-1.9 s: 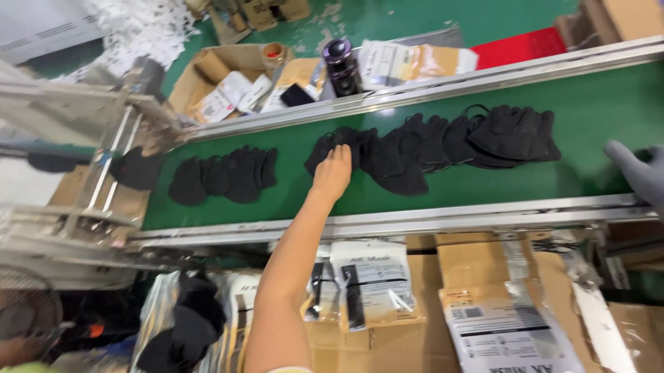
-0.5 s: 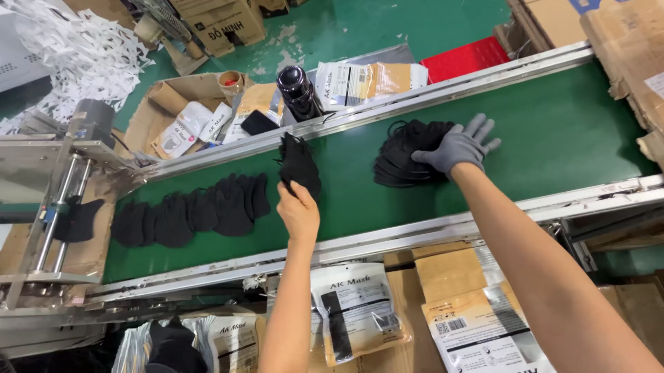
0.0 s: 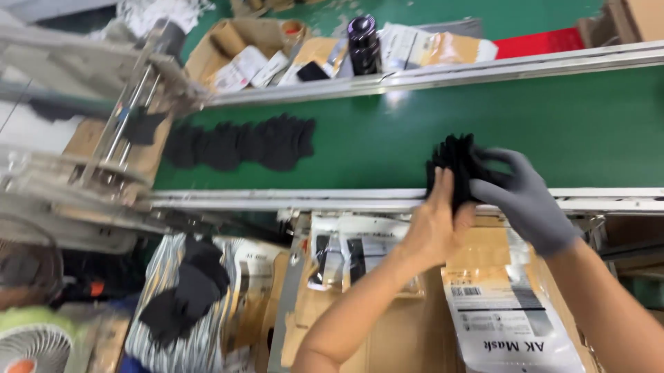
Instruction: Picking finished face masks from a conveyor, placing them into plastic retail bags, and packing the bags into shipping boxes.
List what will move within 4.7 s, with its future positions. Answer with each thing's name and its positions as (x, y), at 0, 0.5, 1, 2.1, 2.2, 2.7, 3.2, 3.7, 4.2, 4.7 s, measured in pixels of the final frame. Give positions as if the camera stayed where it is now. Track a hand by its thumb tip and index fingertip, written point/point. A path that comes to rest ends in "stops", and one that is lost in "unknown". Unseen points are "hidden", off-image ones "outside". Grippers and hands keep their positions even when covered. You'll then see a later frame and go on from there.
stack of black face masks: (454, 171) (478, 267) (481, 264) (506, 263) (507, 263) (533, 315) (545, 294) (491, 357) hidden hidden
AK Mask plastic retail bag: (500, 316) (500, 316) (500, 316) hidden hidden (460, 270) (477, 255) outside (443, 331) (395, 312)
left hand: (461, 204)/(442, 171) (468, 297)/(460, 213) (475, 286)/(472, 218) unknown
right hand: (475, 191)/(481, 162) (489, 290)/(500, 224) (479, 290)/(496, 233) unknown

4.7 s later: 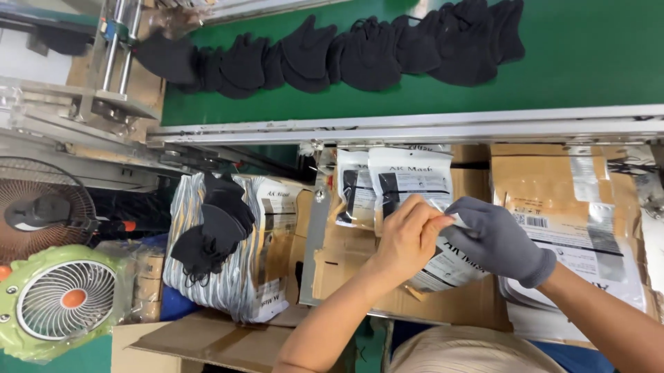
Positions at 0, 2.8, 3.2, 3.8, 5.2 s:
AK Mask plastic retail bag: (446, 264) (364, 140) stops
stack of black face masks: (379, 52) (379, 52) (379, 52) outside (554, 129)
left hand: (448, 218)/(441, 218) (323, 109)/(291, 78) (327, 79)/(308, 34) (436, 41)/outside (526, 190)/(540, 90)

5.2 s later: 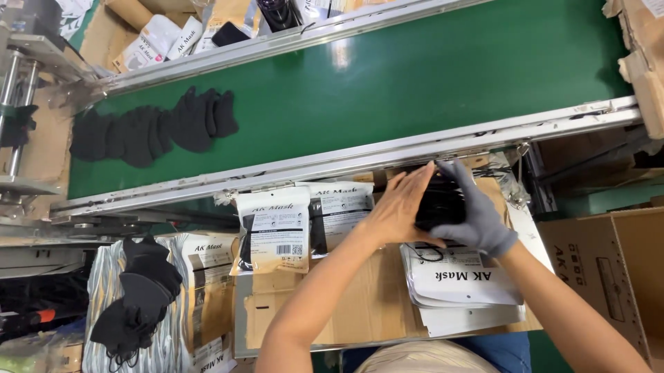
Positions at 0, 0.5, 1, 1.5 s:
stack of black face masks: (441, 202) (444, 211) (465, 216) (507, 246)
AK Mask plastic retail bag: (462, 261) (462, 261) (443, 249) (432, 226)
left hand: (438, 249)/(428, 162) (431, 241)/(425, 163) (448, 285)/(451, 266) (457, 264)/(459, 254)
right hand: (435, 236)/(459, 158) (437, 236)/(432, 185) (470, 230)/(458, 203) (509, 252)/(504, 222)

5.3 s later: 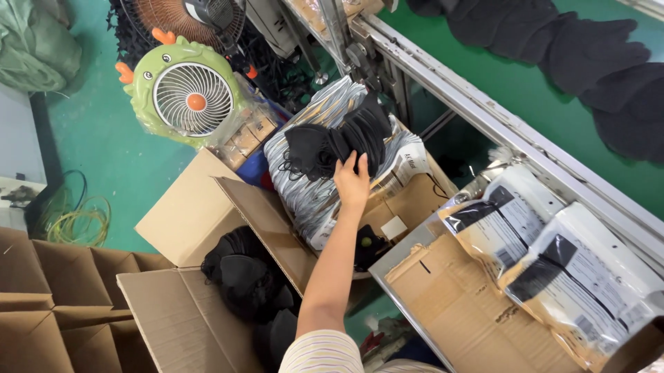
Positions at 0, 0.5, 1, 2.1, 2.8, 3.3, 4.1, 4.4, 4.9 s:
stack of black face masks: (581, 62) (581, 62) (581, 62) outside outside outside outside outside outside
single black face mask: (358, 140) (329, 144) (648, 142) hidden hidden hidden hidden hidden hidden
left hand: (364, 155)/(355, 150) (316, 146)/(288, 130) (611, 171)/(651, 143) outside outside outside outside outside outside

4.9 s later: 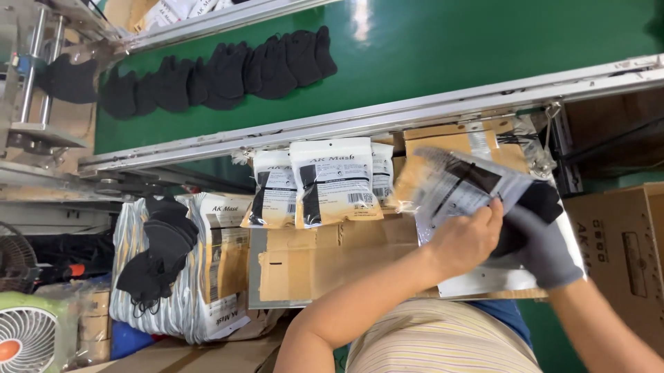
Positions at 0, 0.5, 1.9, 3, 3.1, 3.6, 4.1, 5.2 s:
stack of black face masks: (529, 212) (479, 279) hidden hidden hidden hidden hidden hidden
AK Mask plastic retail bag: (462, 192) (435, 293) (347, 174) hidden hidden hidden hidden hidden
bundle of filled mask bags: hidden hidden (317, 182) (439, 133) (595, 183) (656, 262) (615, 243) (615, 243)
small blue stamp: hidden hidden hidden outside outside outside outside (541, 293)
left hand: (486, 226)/(492, 197) (478, 259)/(470, 250) (283, 182)/(246, 173) unknown
right hand: (500, 216)/(487, 209) (460, 296)/(452, 280) (355, 211)/(342, 164) (523, 207)/(569, 169) (648, 255)/outside outside outside (523, 293)/(519, 287)

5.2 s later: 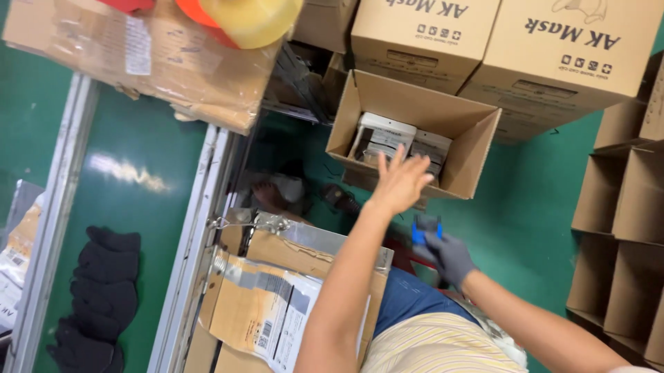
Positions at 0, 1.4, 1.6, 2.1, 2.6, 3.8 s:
stack of black face masks: (102, 295) (102, 295) (129, 308) (92, 347) (113, 349) outside
left hand: (425, 175)/(423, 161) (167, 364)/(124, 372) (175, 360)/(154, 356) (185, 310)/(149, 302) (179, 315)/(149, 310) (302, 317)/(241, 301)

